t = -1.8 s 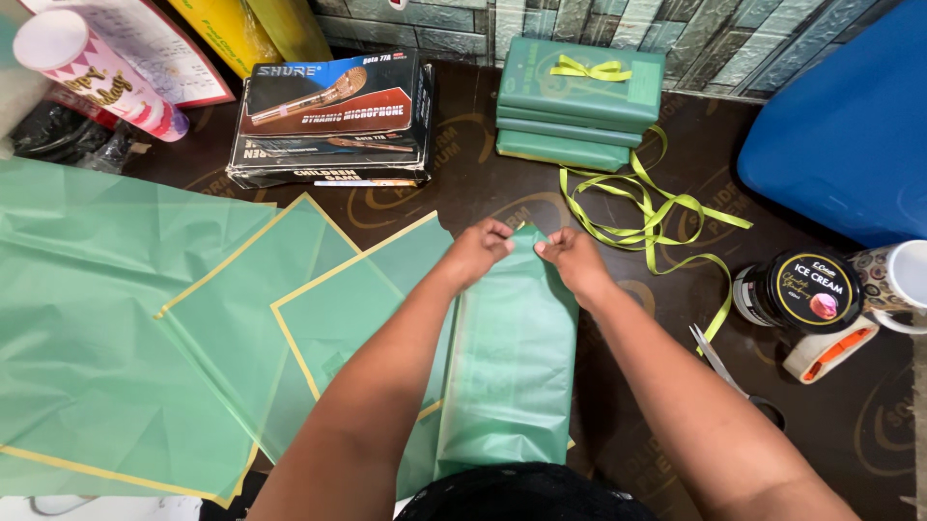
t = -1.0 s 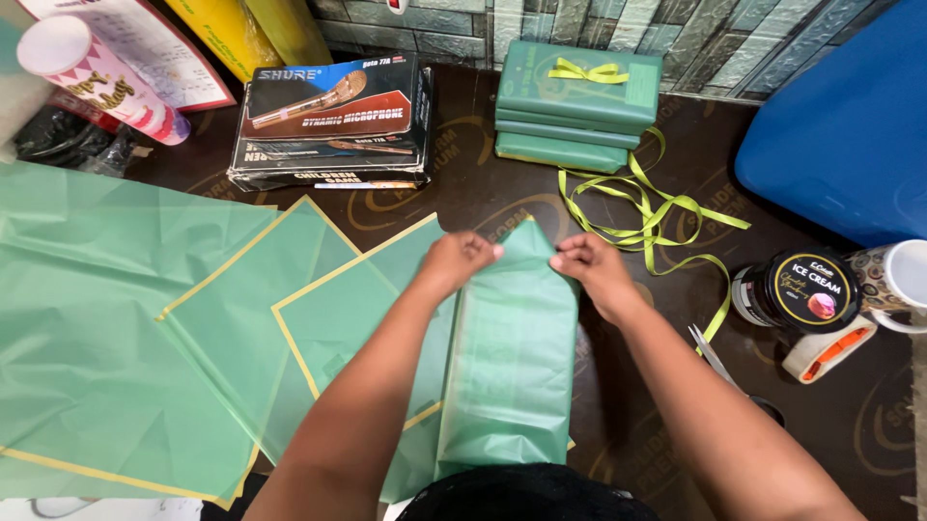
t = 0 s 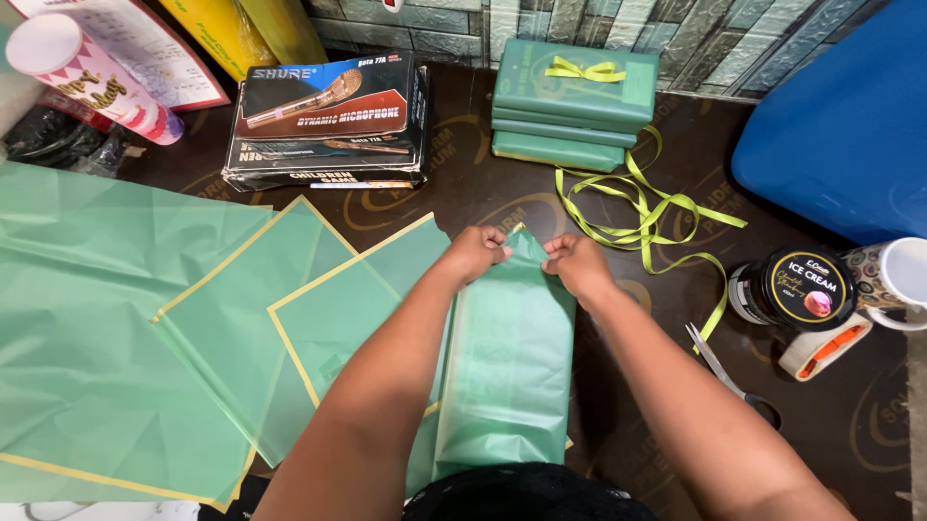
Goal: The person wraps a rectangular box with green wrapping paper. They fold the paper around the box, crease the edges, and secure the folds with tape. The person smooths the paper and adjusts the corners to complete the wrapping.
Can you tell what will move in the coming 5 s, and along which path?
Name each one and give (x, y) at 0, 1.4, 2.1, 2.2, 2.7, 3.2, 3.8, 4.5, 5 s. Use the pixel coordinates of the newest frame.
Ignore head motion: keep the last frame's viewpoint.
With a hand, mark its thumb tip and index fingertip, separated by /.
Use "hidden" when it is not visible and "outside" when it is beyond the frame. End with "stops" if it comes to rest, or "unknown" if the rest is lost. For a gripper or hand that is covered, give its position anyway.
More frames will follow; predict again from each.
left hand: (510, 255)/(507, 245) (510, 248)/(502, 245) (506, 251)/(503, 242) (505, 253)/(504, 245) (512, 250)/(495, 246) (516, 245)/(499, 247) (520, 243)/(514, 234) (518, 240)/(518, 222) (496, 275)/(478, 261)
right hand: (543, 265)/(543, 253) (529, 258)/(545, 252) (528, 258)/(548, 245) (528, 259)/(544, 255) (538, 247)/(549, 250) (546, 271)/(555, 279) (529, 252)/(528, 253) (534, 266)/(546, 266) (537, 266)/(548, 256)

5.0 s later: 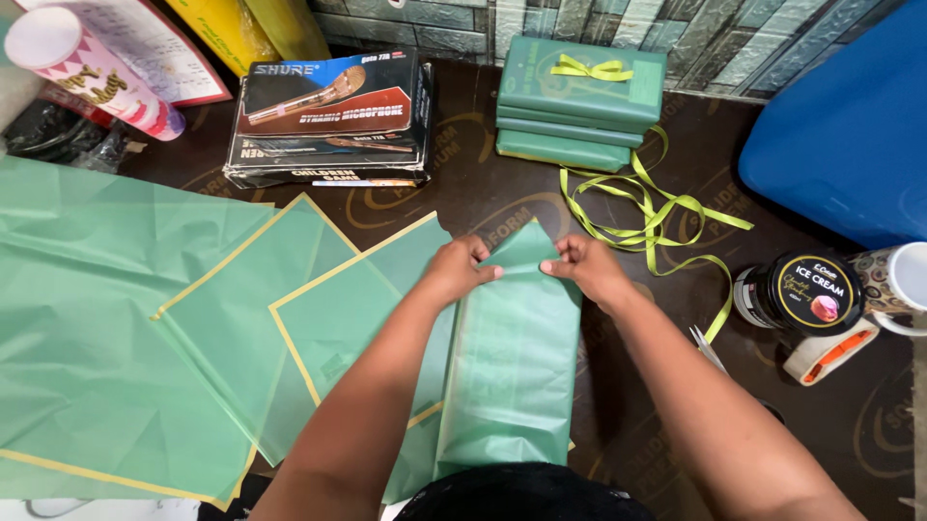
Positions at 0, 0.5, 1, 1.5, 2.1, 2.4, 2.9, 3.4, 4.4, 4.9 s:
box wrapped in green paper: (511, 356) (511, 360) (510, 362) (518, 364) (524, 377) (501, 386) (423, 374) (481, 376) (499, 356) (494, 351)
left hand: (499, 275)/(481, 261) (485, 271)/(489, 256) (491, 266)/(484, 248) (486, 366)/(467, 322) (488, 359)/(485, 321) (520, 330)/(507, 305) (419, 329)/(398, 282) (461, 336)/(466, 305) (507, 266)/(488, 236) (506, 256)/(488, 241)
right hand: (541, 267)/(552, 257) (555, 283)/(554, 274) (550, 277)/(556, 279) (557, 348)/(577, 345) (567, 357)/(572, 340) (525, 309)/(549, 317) (489, 328)/(466, 323) (554, 330)/(572, 298) (569, 305)/(585, 288) (553, 289)/(567, 280)

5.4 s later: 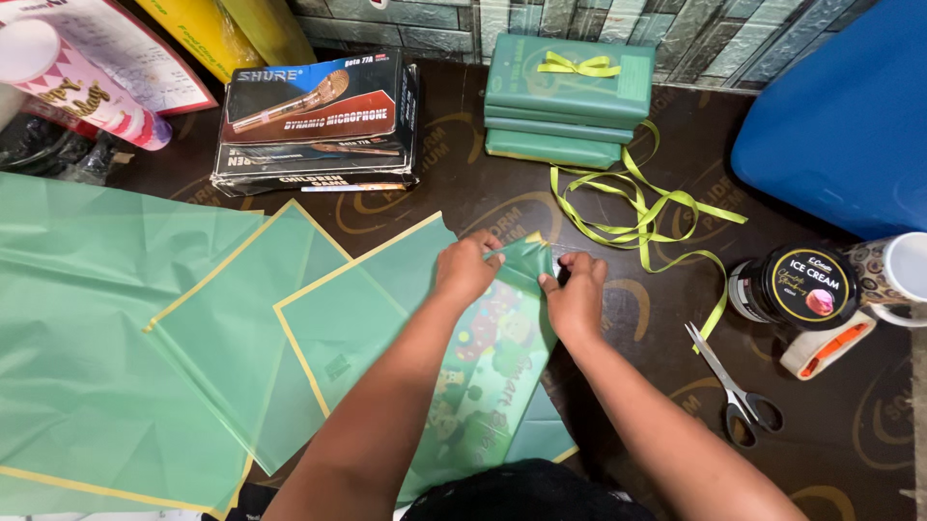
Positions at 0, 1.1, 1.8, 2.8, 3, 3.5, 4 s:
box wrapped in green paper: (485, 362) (483, 361) (486, 361) (483, 365) (470, 368) (457, 376) (456, 382)
left hand: (500, 258)/(494, 249) (502, 258)/(492, 238) (513, 253)/(495, 243) (484, 263)/(486, 246) (520, 330)/(517, 302) (501, 323)/(495, 297) (498, 330)/(499, 318)
right hand: (543, 274)/(565, 260) (534, 268)/(551, 261) (551, 273)/(564, 281) (531, 273)/(537, 270) (536, 285)/(536, 278) (525, 312)/(516, 298) (505, 346)/(506, 331)

